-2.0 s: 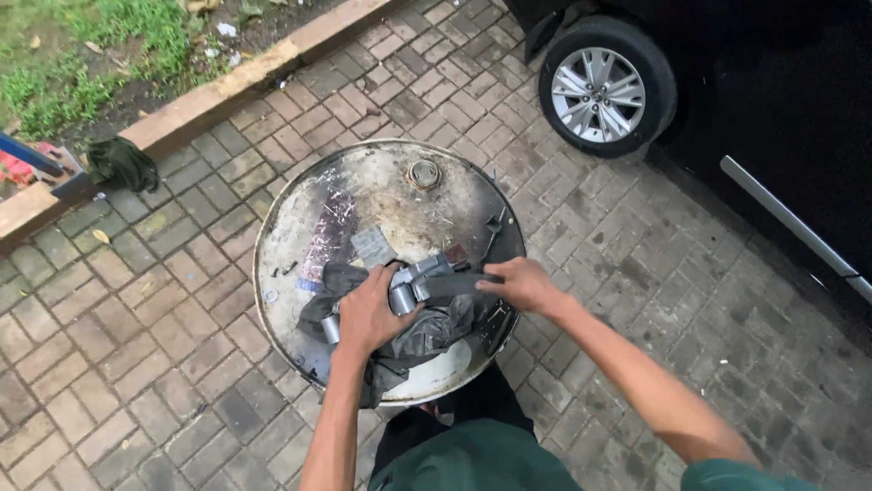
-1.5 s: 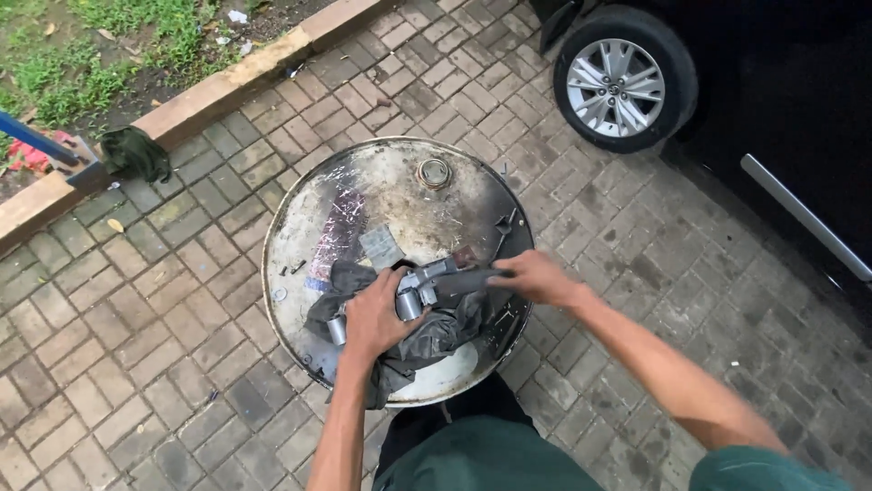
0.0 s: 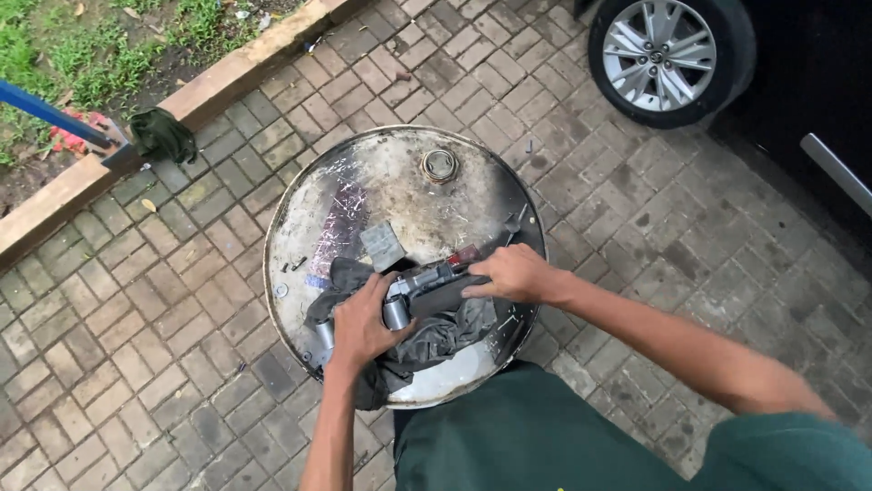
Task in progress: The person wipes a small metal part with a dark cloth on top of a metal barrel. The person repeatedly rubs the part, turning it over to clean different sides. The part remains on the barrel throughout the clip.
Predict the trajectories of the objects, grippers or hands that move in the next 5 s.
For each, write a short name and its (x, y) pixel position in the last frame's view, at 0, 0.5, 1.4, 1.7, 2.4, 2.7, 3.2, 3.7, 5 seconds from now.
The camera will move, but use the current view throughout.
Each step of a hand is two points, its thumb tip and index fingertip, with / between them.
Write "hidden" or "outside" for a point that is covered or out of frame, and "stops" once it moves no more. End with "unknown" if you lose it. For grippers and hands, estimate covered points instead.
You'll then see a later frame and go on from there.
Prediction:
dark flat hand tool: (447, 295) (466, 284) (450, 301) (450, 303) (450, 303) (483, 283) (461, 298) (456, 293) (438, 294)
left hand: (418, 323)/(398, 275) (415, 332)/(400, 276) (408, 335)/(399, 276) (409, 338)/(398, 279) (409, 340)/(399, 280) (407, 339)/(397, 277) (404, 330)/(395, 279) (397, 334)/(396, 278) (395, 333)/(392, 277)
right hand: (464, 294)/(486, 283) (490, 283)/(500, 264) (470, 304)/(497, 301) (469, 302)/(482, 301) (472, 302)/(491, 306) (497, 288)/(521, 301) (490, 303)/(492, 307) (469, 295)/(501, 291) (456, 295)/(475, 282)

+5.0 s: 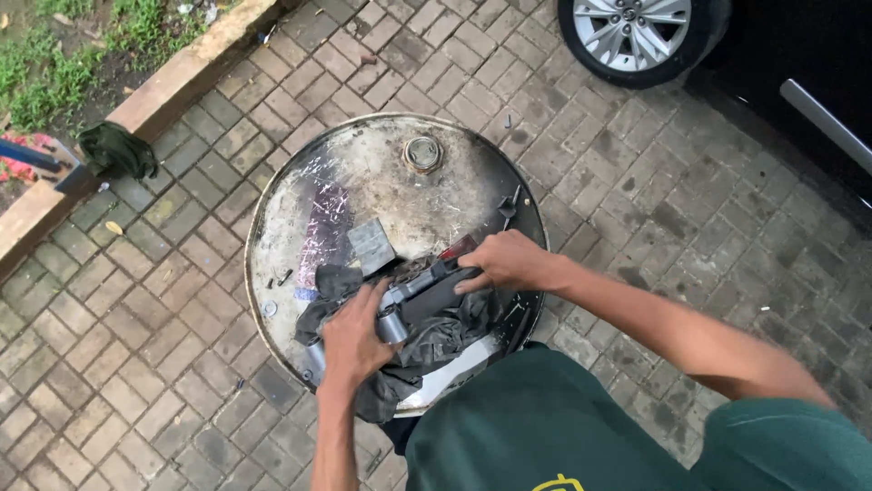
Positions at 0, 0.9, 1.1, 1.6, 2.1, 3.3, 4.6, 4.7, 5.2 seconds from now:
dark flat hand tool: (439, 295) (465, 276) (441, 294) (462, 281) (451, 283) (445, 285) (440, 285) (437, 289) (495, 266)
left hand: (398, 342)/(388, 283) (397, 340)/(388, 284) (403, 340)/(387, 281) (405, 347)/(393, 286) (401, 339)/(387, 282) (395, 340)/(382, 283) (395, 336)/(378, 277) (391, 333)/(380, 279) (377, 339)/(378, 277)
right hand: (458, 294)/(476, 276) (484, 272)/(509, 266) (460, 294)/(484, 278) (489, 275)/(511, 263) (466, 275)/(482, 259) (464, 286)/(478, 268) (457, 286)/(491, 264) (456, 291)/(490, 270) (517, 269)/(514, 291)

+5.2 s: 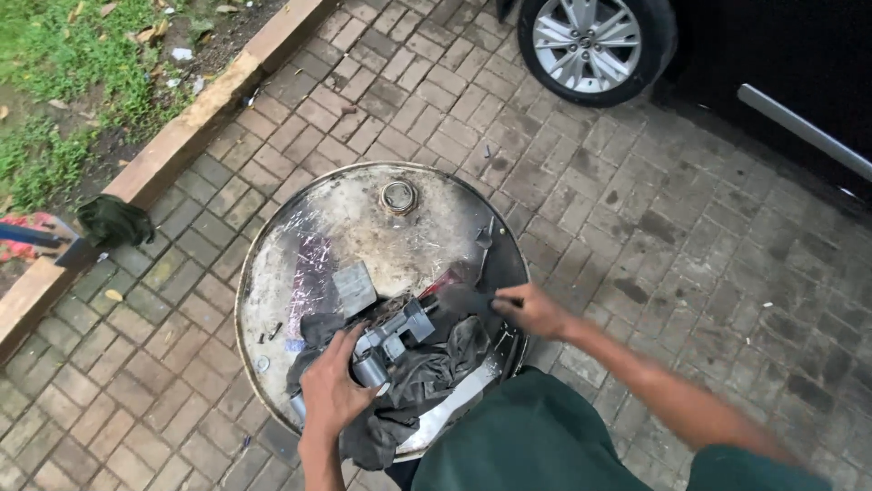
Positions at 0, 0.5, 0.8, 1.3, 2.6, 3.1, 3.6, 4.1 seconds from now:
dark flat hand tool: (473, 301) (425, 345) (419, 347) (431, 333) (436, 325) (432, 324) (427, 304) (401, 325)
silver metal part: (386, 342) (377, 339) (375, 335) (377, 342) (376, 345) (374, 341) (368, 334) (362, 334)
left hand: (366, 386)/(362, 324) (394, 369)/(360, 320) (386, 367)/(355, 320) (382, 373)/(360, 323) (372, 381)/(358, 325) (385, 369)/(360, 324) (380, 361)/(348, 315) (379, 360)/(347, 313)
right hand: (493, 302)/(496, 323) (442, 352)/(455, 366) (439, 348)/(463, 352) (451, 335)/(477, 339) (453, 324)/(480, 339) (446, 325)/(476, 344) (459, 308)/(467, 333) (417, 320)/(453, 305)

